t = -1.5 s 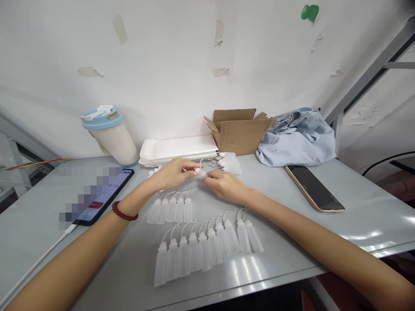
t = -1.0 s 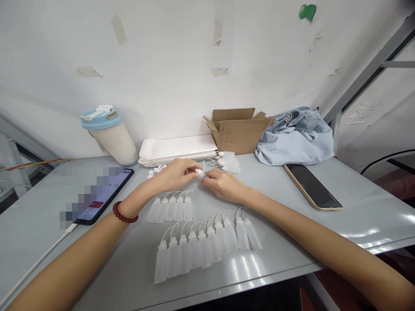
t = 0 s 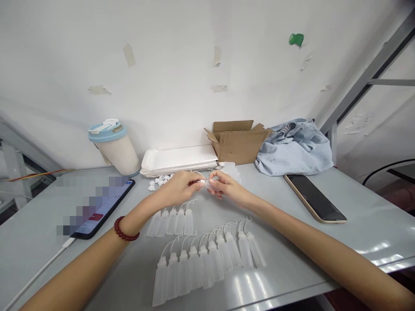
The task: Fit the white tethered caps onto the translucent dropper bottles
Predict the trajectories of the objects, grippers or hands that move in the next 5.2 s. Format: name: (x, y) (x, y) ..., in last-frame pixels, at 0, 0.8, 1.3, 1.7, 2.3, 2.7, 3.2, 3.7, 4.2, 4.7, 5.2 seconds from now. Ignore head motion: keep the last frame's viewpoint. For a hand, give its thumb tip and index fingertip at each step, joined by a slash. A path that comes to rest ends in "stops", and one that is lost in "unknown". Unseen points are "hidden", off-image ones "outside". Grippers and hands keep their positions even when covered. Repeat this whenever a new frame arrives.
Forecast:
translucent dropper bottle: (208, 184) (212, 183) (212, 183) (213, 183) (213, 182) (214, 182) (213, 183) (212, 178) (212, 176) (213, 178) (224, 169)
small white cap: (202, 181) (204, 180) (205, 181) (206, 181) (206, 181) (208, 180) (207, 182) (205, 179) (206, 179) (207, 179) (218, 166)
left hand: (205, 183)/(202, 194) (206, 182)/(209, 186) (209, 181)/(205, 190) (210, 186)/(212, 183) (210, 177)/(204, 192) (210, 182)/(207, 189) (212, 183)/(206, 194) (210, 178)/(205, 191) (209, 176)/(207, 188) (208, 181)/(204, 189) (189, 172)/(190, 175)
right hand: (209, 179)/(212, 182) (210, 175)/(214, 180) (209, 177)/(213, 180) (210, 174)/(215, 180) (211, 172)/(215, 178) (211, 172)/(216, 179) (210, 172)/(216, 179) (214, 169)/(218, 180) (215, 168)/(216, 179) (213, 168)/(223, 180) (220, 166)/(220, 170)

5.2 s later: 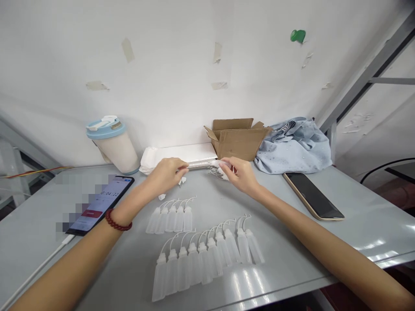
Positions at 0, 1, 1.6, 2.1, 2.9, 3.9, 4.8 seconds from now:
translucent dropper bottle: (188, 219) (188, 219) (190, 218) (202, 194) (204, 188) (204, 190) (206, 182)
small white cap: hidden hidden (172, 183) (188, 180) (203, 182) (201, 183) (200, 179)
left hand: (188, 170)/(190, 173) (163, 194)/(161, 195) (162, 195)/(166, 196) (189, 183)/(188, 182) (204, 181)/(206, 179) (203, 183)/(199, 184) (202, 179)/(201, 183)
right hand: (219, 164)/(219, 169) (226, 183)/(227, 180) (196, 222)/(187, 220) (202, 198)/(200, 197) (206, 193)/(201, 196) (209, 193)/(206, 198) (207, 182)/(205, 182)

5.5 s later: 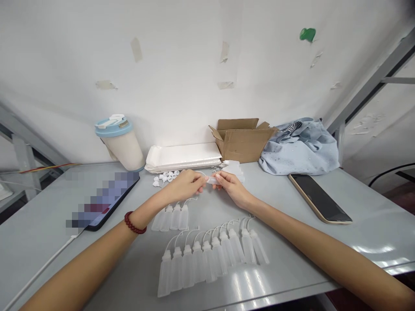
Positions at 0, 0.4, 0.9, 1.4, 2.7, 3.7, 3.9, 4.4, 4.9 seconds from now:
translucent dropper bottle: (213, 181) (215, 180) (212, 180) (218, 174) (230, 172) hidden hidden hidden hidden
translucent dropper bottle: (184, 218) (184, 218) (184, 218) (184, 218) (184, 218) (185, 218) (194, 211) (213, 193) (212, 192)
small white cap: (207, 180) (208, 179) (208, 179) (211, 175) (223, 170) hidden hidden hidden hidden
small white cap: hidden hidden hidden hidden hidden (184, 180) (187, 178) (202, 184) (208, 186)
left hand: (210, 178)/(204, 190) (210, 179)/(203, 190) (211, 175)/(205, 189) (214, 175)/(206, 187) (154, 186)/(158, 185) (180, 184)/(178, 185) (187, 181)/(186, 182) (204, 185)/(202, 187) (207, 187)/(211, 188)
right hand: (215, 174)/(211, 181) (217, 171)/(215, 182) (213, 176)/(215, 184) (219, 168)/(222, 179) (226, 181)/(227, 177) (188, 220)/(186, 223) (193, 214)/(192, 214) (216, 202)/(211, 203) (217, 199)/(209, 203)

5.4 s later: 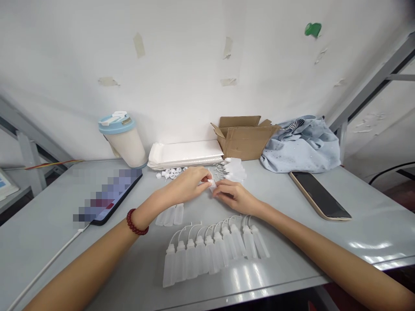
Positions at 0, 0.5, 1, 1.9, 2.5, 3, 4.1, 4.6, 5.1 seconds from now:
translucent dropper bottle: (214, 187) (215, 189) (214, 188) (215, 188) (215, 189) (216, 188) (222, 182) stops
left hand: (211, 183)/(211, 184) (211, 182)/(203, 192) (210, 183)/(211, 187) (215, 184)/(211, 187) (213, 184)/(207, 190) (214, 182)/(205, 191) (218, 178)/(211, 190) (220, 179)/(217, 189) (225, 183)/(214, 196)
right hand: (218, 194)/(213, 200) (218, 193)/(219, 193) (220, 191)/(219, 192) (221, 192)/(220, 192) (222, 191)/(221, 193) (221, 191)/(221, 191) (222, 185)/(219, 180) (226, 178)/(223, 186) (229, 178)/(227, 187)

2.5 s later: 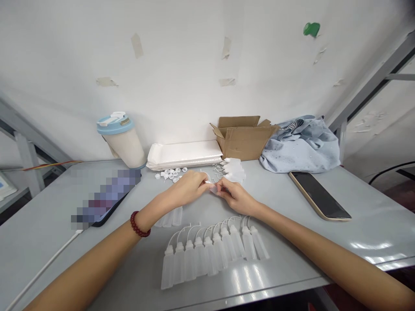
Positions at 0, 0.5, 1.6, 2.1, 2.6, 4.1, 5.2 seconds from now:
translucent dropper bottle: (214, 189) (215, 188) (221, 182) (222, 181) (224, 183) (235, 176) hidden
small white cap: (209, 183) (211, 183) (214, 180) (216, 180) (217, 184) (227, 173) hidden
left hand: (212, 184)/(206, 190) (213, 183)/(204, 191) (217, 178)/(210, 191) (219, 180)/(216, 189) (223, 183)/(213, 197) (189, 178)/(192, 179) (193, 169)/(198, 168)
right hand: (221, 192)/(221, 194) (220, 191)/(220, 192) (221, 186)/(218, 181) (225, 179)/(222, 186) (227, 179)/(226, 188) (233, 176)/(230, 172) (188, 213)/(181, 213)

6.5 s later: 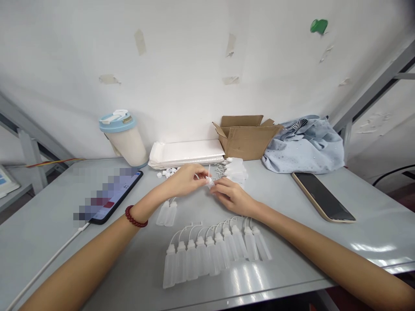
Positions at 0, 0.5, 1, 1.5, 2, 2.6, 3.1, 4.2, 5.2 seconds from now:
translucent dropper bottle: (211, 185) (211, 189) (214, 188) (215, 188) (214, 187) (219, 183) (221, 179) (225, 180) (229, 174)
small white cap: (208, 179) (208, 183) (211, 183) (211, 183) (211, 182) (212, 179) (213, 179) (217, 180) (221, 173)
left hand: (208, 180)/(212, 182) (211, 182)/(205, 190) (210, 183)/(211, 186) (213, 183)/(209, 187) (211, 182)/(207, 188) (214, 180)/(207, 190) (217, 173)/(211, 188) (222, 179)/(215, 193) (209, 177)/(201, 185)
right hand: (217, 194)/(210, 196) (215, 194)/(214, 198) (216, 194)/(222, 194) (216, 193)/(222, 193) (216, 192)/(220, 191) (219, 184)/(214, 184) (221, 180)/(220, 175) (222, 180)/(219, 179) (228, 170)/(226, 174)

